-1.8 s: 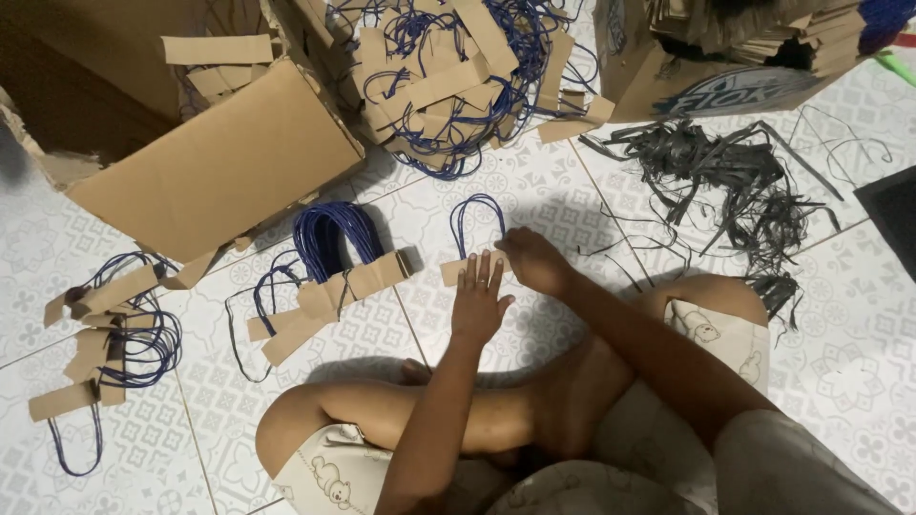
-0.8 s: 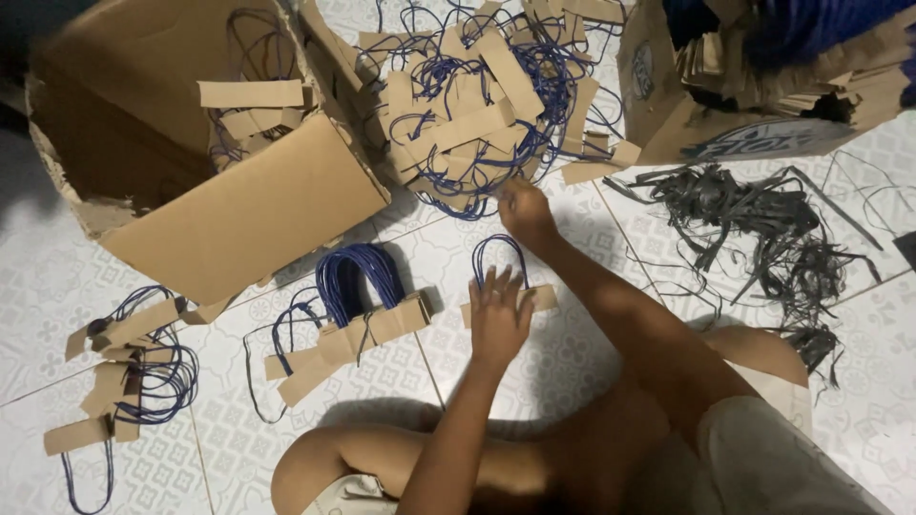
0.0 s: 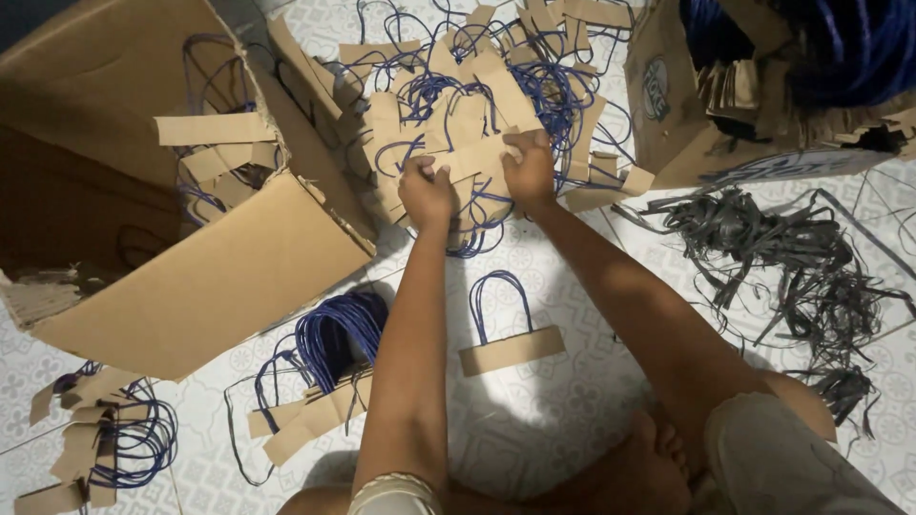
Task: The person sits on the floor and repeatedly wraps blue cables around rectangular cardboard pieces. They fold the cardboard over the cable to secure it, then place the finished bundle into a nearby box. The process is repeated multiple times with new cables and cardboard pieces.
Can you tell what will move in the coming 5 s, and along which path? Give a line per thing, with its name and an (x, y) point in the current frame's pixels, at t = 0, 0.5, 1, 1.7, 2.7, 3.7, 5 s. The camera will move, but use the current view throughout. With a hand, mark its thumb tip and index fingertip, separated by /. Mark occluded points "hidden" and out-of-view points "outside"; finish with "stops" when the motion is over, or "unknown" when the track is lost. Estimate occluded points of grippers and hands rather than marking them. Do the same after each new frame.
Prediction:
cardboard strip with blue cord loop: (469, 159) (476, 249) (493, 346) (486, 339) (486, 348) (491, 351) (491, 339)
left hand: (447, 171)/(433, 164) (454, 246)/(437, 243) (487, 340)/(469, 336) (527, 346)/(514, 333) (517, 348)/(506, 356) (525, 356)/(512, 358) (513, 343)/(504, 358)
right hand: (502, 155)/(502, 142) (524, 232)/(521, 225) (531, 325)/(530, 304) (514, 339)/(519, 330) (529, 315)/(529, 305) (542, 298)/(538, 294) (532, 355)/(526, 341)

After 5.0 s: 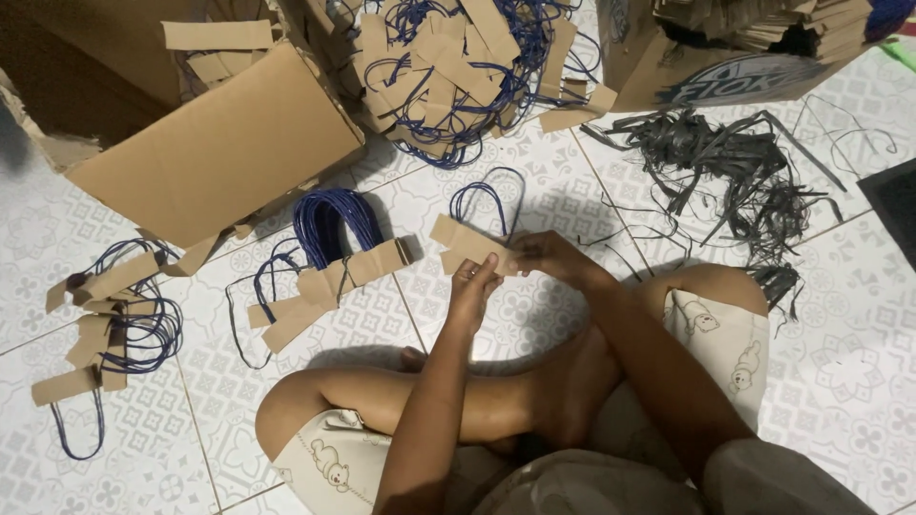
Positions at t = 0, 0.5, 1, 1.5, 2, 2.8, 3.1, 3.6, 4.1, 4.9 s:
cardboard strip with blue cord loop: (474, 246) (485, 253) (482, 251) (483, 250) (485, 253) (489, 249) (488, 250) (487, 247) (489, 248) (500, 237)
left hand: (495, 252)/(486, 269) (460, 244)/(456, 248) (469, 252)/(464, 242) (485, 263)/(494, 238) (489, 266)/(494, 241) (478, 271)/(487, 234) (465, 281)/(457, 239) (466, 271)/(464, 244) (477, 268)/(479, 246) (505, 226)/(496, 217)
right hand: (512, 266)/(507, 255) (530, 243)/(525, 227) (516, 248)/(511, 239) (514, 259)/(509, 242) (510, 252)/(501, 239) (519, 257)/(508, 228) (519, 260)/(520, 214) (519, 254)/(515, 226) (514, 258)/(511, 231) (505, 194)/(510, 193)

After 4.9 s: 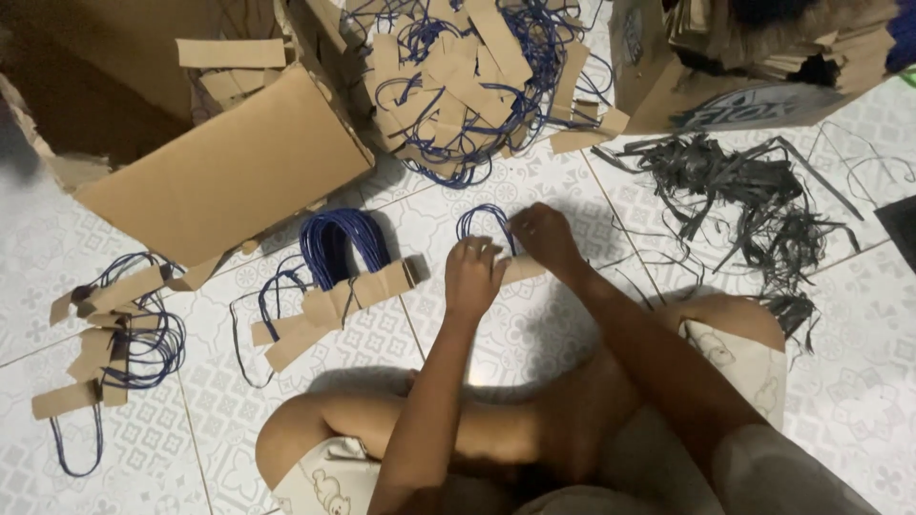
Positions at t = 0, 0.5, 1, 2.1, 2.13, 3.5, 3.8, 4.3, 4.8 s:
cardboard strip with blue cord loop: (477, 97) (469, 81) (476, 91) (497, 286) (494, 285) (487, 291) (496, 289) stops
cardboard strip with blue cord loop: hidden hidden hidden (497, 179) (497, 179) (497, 179) (497, 179) (467, 189) (471, 274)
left hand: (509, 260)/(500, 250) (473, 174)/(468, 150) (476, 169)/(473, 147) (474, 292)/(441, 266) (474, 290)/(444, 265) (502, 303)/(493, 276) (508, 306)/(491, 276) (506, 284)/(481, 254) (470, 278)/(464, 267)
right hand: (510, 227)/(515, 224) (503, 111)/(508, 103) (496, 128)/(510, 104) (532, 275)/(537, 250) (531, 276)/(535, 251) (523, 253)/(530, 239) (530, 236)/(536, 219) (540, 234)/(528, 213) (558, 244)/(556, 241)

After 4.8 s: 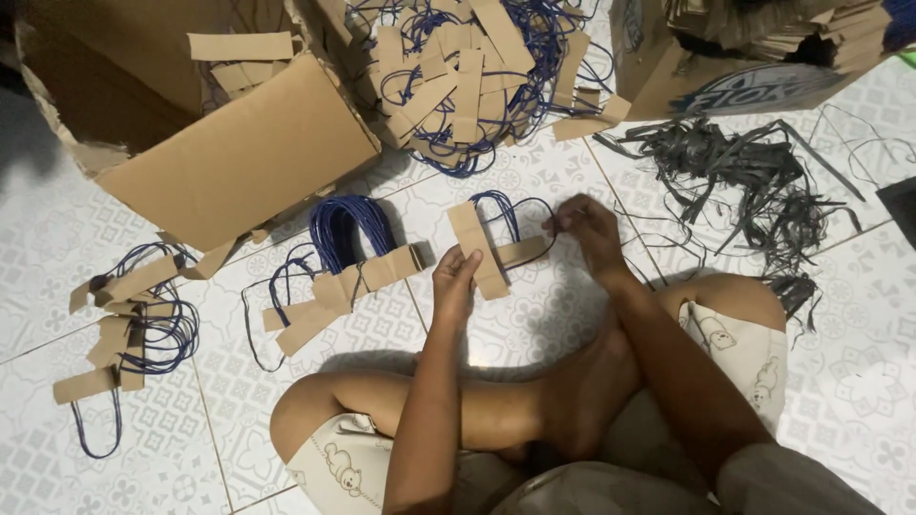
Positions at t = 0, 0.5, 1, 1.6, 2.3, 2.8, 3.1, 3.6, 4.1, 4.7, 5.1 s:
cardboard strip with blue cord loop: (478, 250) (481, 259) (483, 261) (493, 267) (492, 261) (495, 260) stops
left hand: (477, 254)/(471, 245) (478, 257)/(470, 252) (483, 256)/(477, 254) (481, 259)/(472, 262) (478, 267)/(468, 251) (497, 277)/(507, 253) (496, 276)/(512, 256) (497, 275)/(516, 256) (454, 264)/(441, 247) (477, 284)/(469, 244) (475, 283)/(469, 248)
right hand: (563, 217)/(561, 214) (552, 219)/(553, 201) (542, 215)/(548, 203) (517, 267)/(520, 256) (521, 265)/(516, 248) (526, 271)/(521, 245) (529, 274)/(527, 243) (529, 271)/(523, 244) (553, 235)/(549, 234) (533, 270)/(525, 227) (530, 266)/(526, 239)

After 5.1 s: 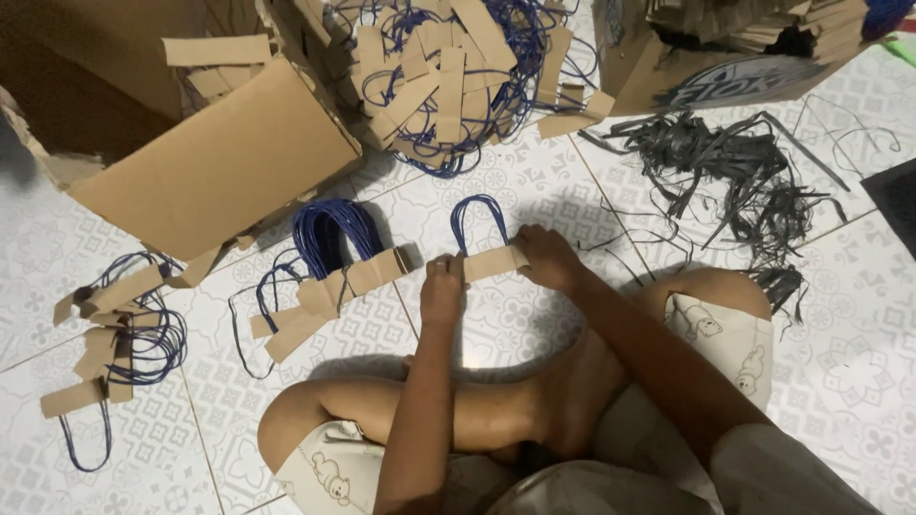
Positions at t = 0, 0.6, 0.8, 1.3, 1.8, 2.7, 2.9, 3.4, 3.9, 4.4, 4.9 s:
cardboard strip with blue cord loop: (449, 94) (449, 94) (449, 94) (449, 94) (459, 104) (491, 245) (495, 268) (500, 279) (504, 285) (489, 270) (490, 270)
left hand: (464, 288)/(458, 253) (509, 289)/(500, 253) (511, 290)/(501, 253) (500, 228)/(482, 202) (473, 143)/(451, 132) (469, 241)/(462, 242) (469, 276)/(465, 278) (475, 277)/(471, 278) (476, 281)/(472, 284) (465, 280)/(440, 259) (472, 285)/(471, 270)
right hand: (520, 271)/(515, 243) (521, 273)/(509, 241) (515, 265)/(507, 245) (513, 240)/(510, 226) (497, 205)/(497, 196) (532, 241)/(533, 231) (530, 264)/(532, 257) (519, 258)/(524, 257) (532, 241)/(524, 246) (527, 258)/(523, 242) (520, 276)/(516, 256)

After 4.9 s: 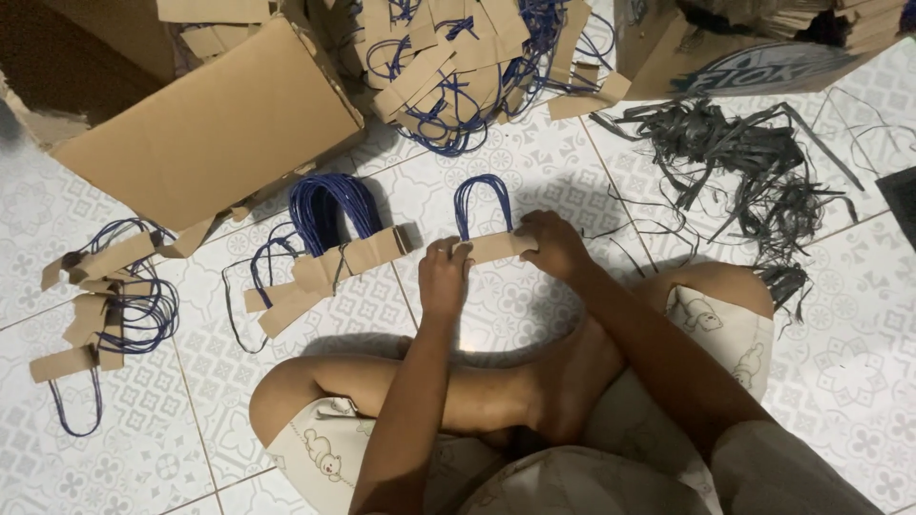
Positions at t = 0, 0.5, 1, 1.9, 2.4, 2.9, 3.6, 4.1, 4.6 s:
cardboard strip with blue cord loop: (414, 77) (414, 77) (414, 77) (414, 77) (414, 77) (414, 77) (414, 77) (414, 77) (423, 44)
left hand: (471, 262)/(471, 247) (464, 259)/(467, 247) (473, 268)/(472, 248) (517, 284)/(510, 247) (517, 284)/(514, 252) (516, 280)/(515, 244) (520, 284)/(516, 244) (502, 193)/(498, 181) (465, 158)/(429, 131)
right hand: (520, 256)/(517, 235) (527, 247)/(516, 233) (522, 252)/(514, 229) (499, 221)/(498, 210) (465, 199)/(461, 195) (489, 161)/(480, 163) (479, 193)/(481, 166) (480, 132)/(462, 106) (501, 59)/(487, 48)

